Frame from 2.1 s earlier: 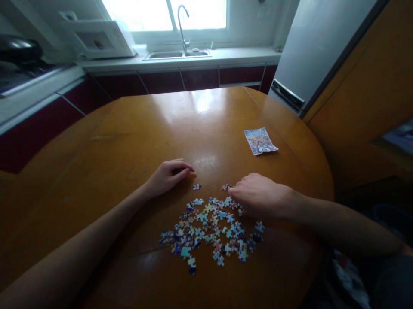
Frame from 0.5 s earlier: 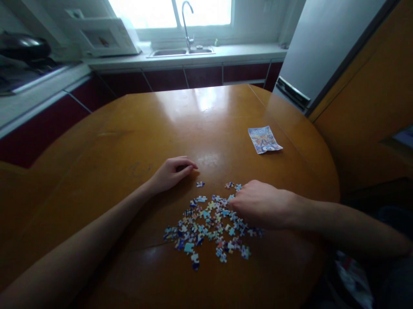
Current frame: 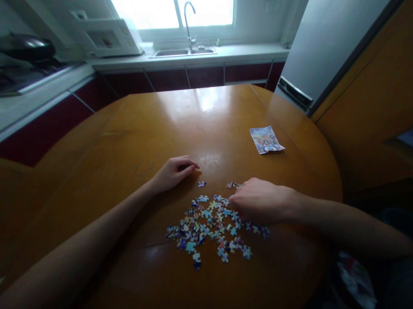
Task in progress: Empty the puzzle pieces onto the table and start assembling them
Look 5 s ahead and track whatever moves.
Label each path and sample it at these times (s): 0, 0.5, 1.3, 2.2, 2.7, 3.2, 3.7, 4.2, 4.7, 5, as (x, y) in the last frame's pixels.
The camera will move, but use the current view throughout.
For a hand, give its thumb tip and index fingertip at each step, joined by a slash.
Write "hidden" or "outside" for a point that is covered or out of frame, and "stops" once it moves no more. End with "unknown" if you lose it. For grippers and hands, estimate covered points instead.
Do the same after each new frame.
right hand: (245, 211)/(246, 214) (241, 211)/(241, 209) (232, 200)/(236, 196) (225, 190)/(227, 191) (226, 198)/(226, 199) (227, 204)/(230, 207) (231, 202)/(233, 207) (230, 212)/(232, 214) (233, 223)/(236, 223) (225, 222)/(231, 222)

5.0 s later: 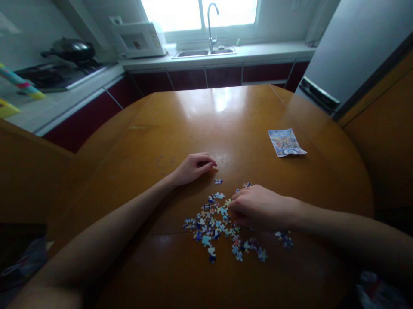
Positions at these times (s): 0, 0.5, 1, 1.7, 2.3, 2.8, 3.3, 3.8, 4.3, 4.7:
pile of loose puzzle pieces: (226, 226) (227, 226) (225, 225) (223, 225) (224, 229) (223, 229) (222, 230) (220, 231) (216, 234) (216, 235)
right hand: (241, 220)/(247, 221) (254, 237)/(256, 235) (241, 242)/(244, 232) (237, 235)/(244, 237) (237, 213)/(242, 219) (231, 212)/(225, 218) (229, 202)/(227, 208) (223, 205)/(213, 203) (222, 215)/(212, 218) (223, 210)/(210, 212)

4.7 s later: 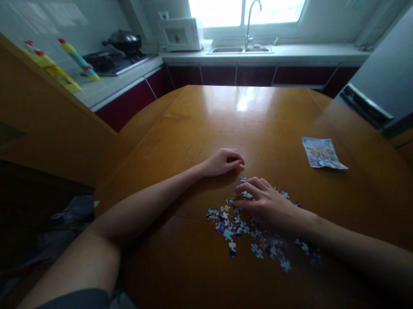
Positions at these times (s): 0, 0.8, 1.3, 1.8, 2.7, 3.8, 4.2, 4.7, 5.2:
pile of loose puzzle pieces: (250, 228) (249, 230) (246, 223) (266, 221) stops
left hand: (242, 162)/(245, 166) (243, 162)/(245, 166) (242, 160)/(243, 164) (241, 159)/(242, 163) (243, 179)/(244, 177) (244, 164)/(245, 168) (244, 165)/(244, 169) (241, 162)/(239, 168) (246, 178)/(245, 177)
right hand: (248, 207)/(234, 206) (250, 222)/(249, 229) (249, 216)/(242, 215) (255, 191)/(250, 193) (268, 170)/(263, 172) (230, 219)/(232, 222) (215, 226)/(218, 226) (236, 198)/(233, 201) (259, 147)/(259, 147)

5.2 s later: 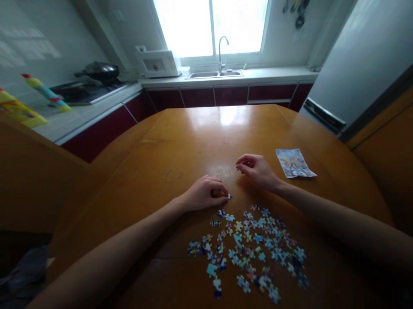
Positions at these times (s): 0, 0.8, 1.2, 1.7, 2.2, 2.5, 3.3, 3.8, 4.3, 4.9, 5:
purple and blue puzzle piece: (237, 167) (231, 189) (230, 189) (230, 190) (230, 189) (230, 189) (229, 190) (228, 189) (227, 190) (223, 190) (223, 191)
left hand: (227, 200)/(227, 199) (229, 195)/(230, 196) (228, 195)/(228, 196) (229, 195)/(226, 193) (229, 196)/(229, 197) (228, 195)/(229, 195) (228, 196)/(228, 193) (227, 195)/(225, 191) (227, 196)/(226, 192) (223, 198)/(222, 191) (222, 199)/(222, 193)
right hand: (236, 166)/(237, 166) (233, 187)/(230, 189) (233, 187)/(229, 191) (229, 187)/(227, 191) (236, 179)/(234, 179) (232, 195)/(231, 192) (233, 196)/(231, 193) (231, 195)/(230, 192) (231, 195)/(230, 193) (226, 195)/(226, 194) (226, 195)/(226, 194)

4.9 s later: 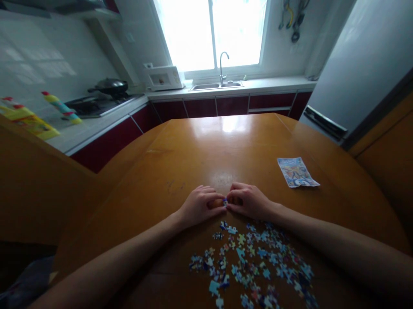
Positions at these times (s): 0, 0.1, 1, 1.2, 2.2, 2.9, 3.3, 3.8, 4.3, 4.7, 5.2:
left hand: (226, 209)/(225, 202) (224, 210)/(225, 204) (221, 207)/(226, 206) (221, 207)/(227, 206) (221, 205)/(225, 207) (220, 205)/(225, 206) (223, 203)/(226, 204) (218, 194)/(221, 191) (219, 194)/(223, 191) stops
right hand: (229, 206)/(229, 205) (228, 206)/(229, 205) (230, 206)/(231, 208) (230, 206)/(231, 208) (230, 206)/(232, 207) (230, 205)/(230, 205) (234, 175)/(233, 188) (238, 169)/(235, 183) (248, 168)/(244, 172) (283, 212)/(280, 211) (305, 255)/(296, 251)

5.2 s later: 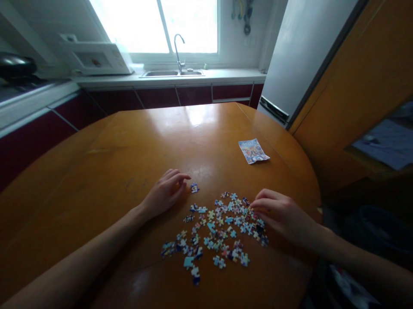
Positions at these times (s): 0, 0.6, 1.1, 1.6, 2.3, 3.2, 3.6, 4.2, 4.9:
left hand: (185, 183)/(190, 181) (185, 184)/(190, 183) (185, 184)/(191, 184) (186, 185)/(191, 184) (186, 185)/(192, 185) (185, 183)/(187, 182) (191, 185)/(188, 182) (184, 183)/(190, 184) (186, 190)/(193, 193)
right hand: (258, 211)/(252, 211) (266, 221)/(264, 228) (246, 215)/(242, 218) (203, 224)/(203, 231) (190, 252)/(195, 255) (193, 190)/(192, 188) (190, 181)/(192, 180) (195, 179)/(192, 180) (195, 182)/(194, 185)

